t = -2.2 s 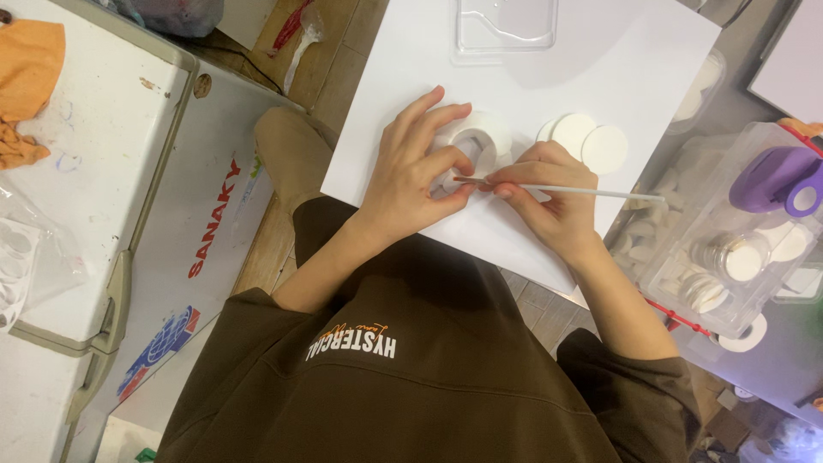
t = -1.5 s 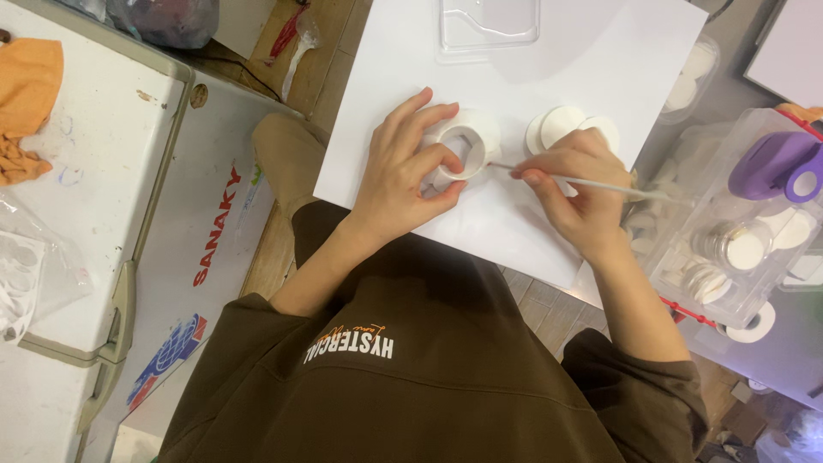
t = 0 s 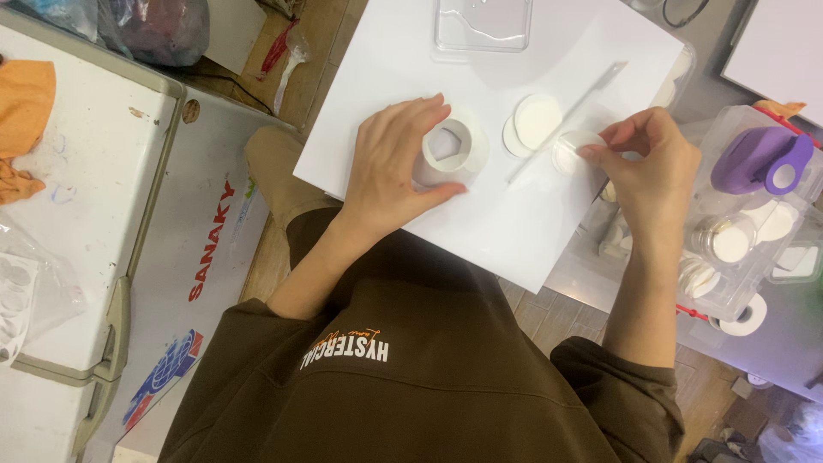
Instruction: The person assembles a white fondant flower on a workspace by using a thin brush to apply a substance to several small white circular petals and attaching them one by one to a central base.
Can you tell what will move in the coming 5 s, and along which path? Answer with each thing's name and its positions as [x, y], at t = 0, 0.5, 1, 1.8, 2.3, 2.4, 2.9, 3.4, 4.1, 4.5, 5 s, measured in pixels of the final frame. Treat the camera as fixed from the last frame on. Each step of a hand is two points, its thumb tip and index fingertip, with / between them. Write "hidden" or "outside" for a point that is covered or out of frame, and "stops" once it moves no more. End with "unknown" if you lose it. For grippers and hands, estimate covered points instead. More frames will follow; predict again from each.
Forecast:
thin white paintbrush: [566, 122] [566, 122] [566, 122] [686, 157] [558, 217] [548, 219] [502, 198] [500, 187] [499, 184] stops
white circular petal: [577, 152] [584, 148] [488, 191] [412, 175] [488, 203] [485, 201] [443, 187] [443, 180] stops
left hand: [459, 189]/[441, 114] [464, 201]/[445, 124] [474, 201]/[462, 193] [392, 179]/[380, 181] [451, 211]/[438, 130] [448, 192]/[447, 115] [431, 171]/[414, 181] [431, 166]/[413, 176] [431, 168]/[413, 176] [431, 168]/[413, 178] [429, 159]/[411, 172]
right hand: [587, 149]/[621, 145] [601, 142]/[609, 128] [510, 200]/[512, 183] [653, 103]/[643, 101] [513, 196]/[533, 189] [509, 194]/[542, 196] [466, 174]/[509, 181] [465, 164]/[508, 174] stops

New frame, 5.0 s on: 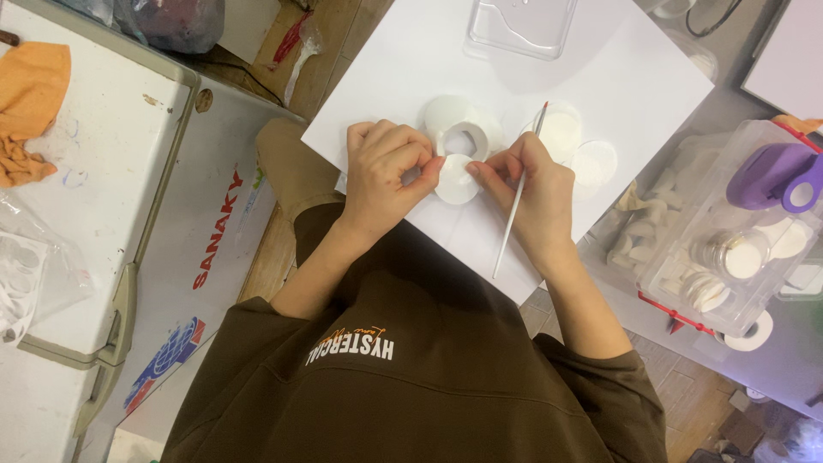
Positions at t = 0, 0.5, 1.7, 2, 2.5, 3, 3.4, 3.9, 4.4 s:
thin white paintbrush: [519, 189] [520, 189] [527, 178] [589, 16] [595, 6] [569, 181] [545, 190] [566, 192] [580, 197]
white fondant flower on metal ring: [460, 135] [462, 135] [464, 147] [456, 152] [455, 154] [464, 153] [462, 155] [467, 152] [469, 151]
left hand: [442, 160]/[423, 173] [442, 163]/[422, 176] [461, 179]/[445, 169] [463, 183]/[444, 181] [460, 185]/[441, 184] [455, 190]/[446, 184] stops
right hand: [474, 164]/[517, 176] [473, 164]/[515, 174] [484, 175]/[489, 135] outside/[558, 11] [533, 9]/[541, 24] [518, 175]/[515, 176] [489, 193]/[491, 181] [509, 189]/[512, 183] [516, 193]/[518, 186]

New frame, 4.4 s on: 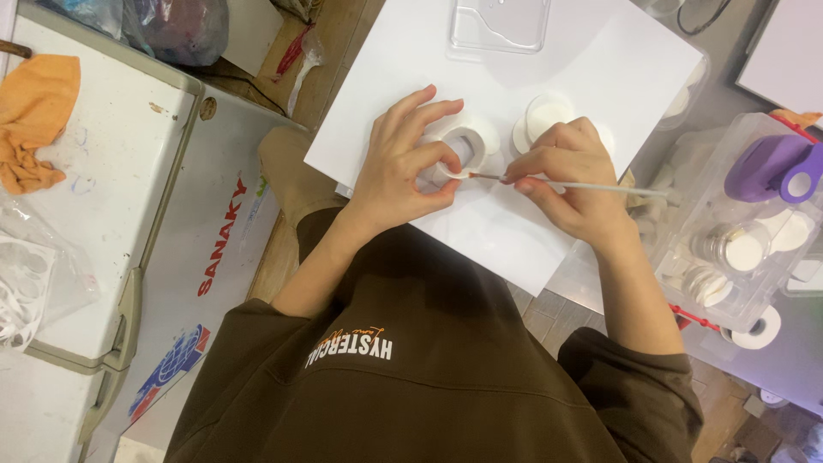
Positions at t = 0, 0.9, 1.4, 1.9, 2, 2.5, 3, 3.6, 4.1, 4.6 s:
thin white paintbrush: [571, 185] [596, 260] [527, 242] [536, 239] [539, 240] [591, 258] [631, 173] [643, 180] [650, 184] [657, 191]
white fondant flower on metal ring: [463, 147] [420, 127] [428, 154] [443, 164] [442, 167] [439, 167] [450, 178] [451, 174] stops
white circular petal: [599, 139] [599, 139] [599, 139] [599, 139] [599, 139] [599, 139] [580, 174] [584, 171] [592, 172] [597, 171]
left hand: [452, 184]/[444, 176] [432, 125]/[439, 74] [334, 108]/[454, 89] [342, 107]/[477, 117] [358, 124]/[478, 122] [396, 148]/[479, 120] [385, 88]/[499, 154] [387, 81]/[502, 145] [416, 97]/[499, 139] [447, 187]/[479, 136]
right hand: [509, 186]/[512, 179] [586, 239]/[573, 228] [503, 232]/[501, 209] [518, 221]/[507, 209] [521, 220]/[510, 209] [570, 210]/[572, 203] [569, 173]/[608, 148] [598, 167]/[619, 159] [611, 163]/[632, 160] [612, 170]/[638, 168]

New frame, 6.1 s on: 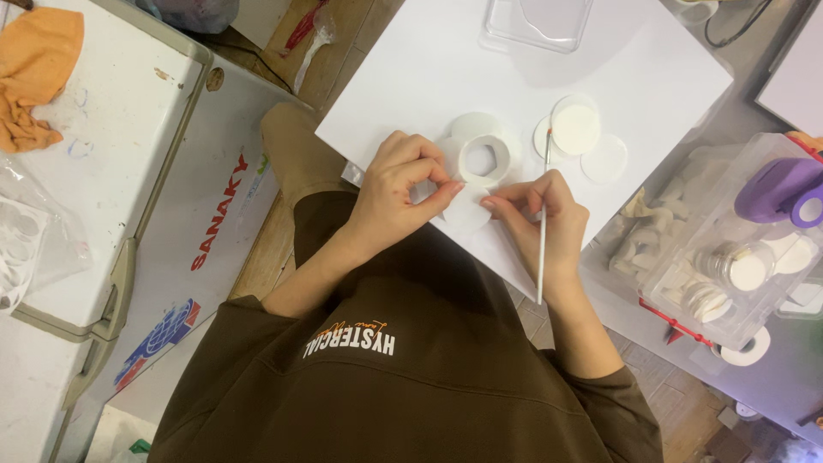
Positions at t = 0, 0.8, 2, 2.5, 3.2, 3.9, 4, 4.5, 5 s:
thin white paintbrush: [544, 216] [539, 209] [535, 184] [607, 13] [588, 214] [563, 233] [552, 236] stops
white circular petal: [468, 207] [472, 204] [487, 184] hidden hidden hidden hidden hidden hidden
left hand: [457, 187]/[439, 188] [460, 184]/[441, 189] [483, 189]/[470, 179] [476, 183]/[462, 179] [474, 181]/[461, 179] [477, 184]/[469, 151] stops
right hand: [492, 194]/[535, 208] [491, 187]/[533, 202] [503, 188]/[510, 194] outside/[556, 16] [554, 187]/[552, 183] [532, 209]/[532, 202] [518, 215]/[518, 206] [515, 214]/[514, 203] [524, 214]/[518, 201]

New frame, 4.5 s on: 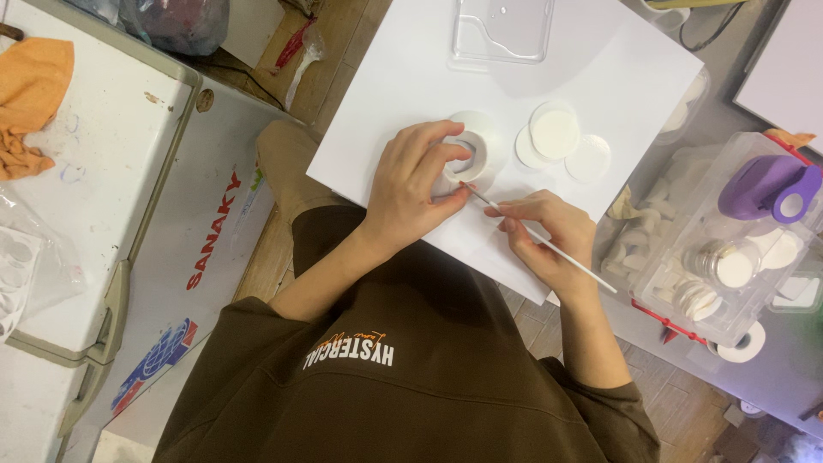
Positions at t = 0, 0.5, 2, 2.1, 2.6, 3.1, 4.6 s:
thin white paintbrush: [538, 237] [543, 237] [644, 147] [644, 156] [718, 173] [525, 174] [518, 152]
white fondant flower on metal ring: [467, 152] [463, 153] [461, 150] [462, 149] [457, 147] [454, 136] [450, 131]
white circular petal: [588, 158] [588, 158] [593, 157] [594, 154] [630, 160] [467, 189] [450, 174]
left hand: [464, 188]/[459, 157] [466, 189]/[458, 160] [476, 191]/[458, 134] [473, 188]/[459, 131] [448, 178]/[437, 140] [456, 182]/[441, 187] [440, 169]/[426, 185]
right hand: [506, 219]/[504, 208] [515, 219]/[509, 206] [581, 157]/[618, 140] [589, 157]/[622, 141] [649, 163]/[677, 161] [491, 180]/[494, 169] [475, 157]/[508, 163]

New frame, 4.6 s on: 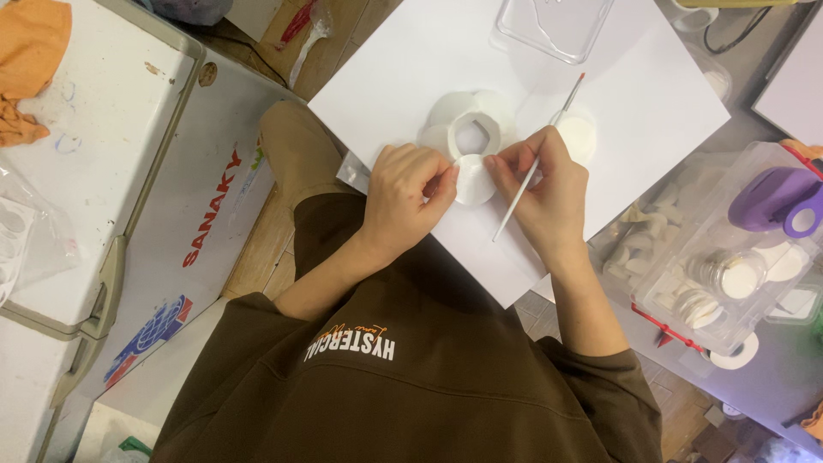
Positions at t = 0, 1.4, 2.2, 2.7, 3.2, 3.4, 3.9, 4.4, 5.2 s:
thin white paintbrush: [539, 157] [532, 150] [674, 76] [627, 36] [597, 201] [592, 199] [611, 211] [603, 214] [566, 206]
white fondant flower on metal ring: [471, 131] [471, 127] [473, 136] [484, 152] stops
left hand: [456, 170]/[440, 185] [473, 166]/[465, 159] [478, 173]/[461, 163] [480, 188]/[471, 178] [476, 187]/[465, 179] stops
right hand: [493, 159]/[527, 168] [486, 170]/[514, 167] [665, 40]/[625, 29] [579, 33]/[581, 39] [553, 184]/[545, 184] [542, 180]/[537, 184] [573, 191]/[558, 186] [555, 191]/[542, 188] [506, 189]/[504, 181]

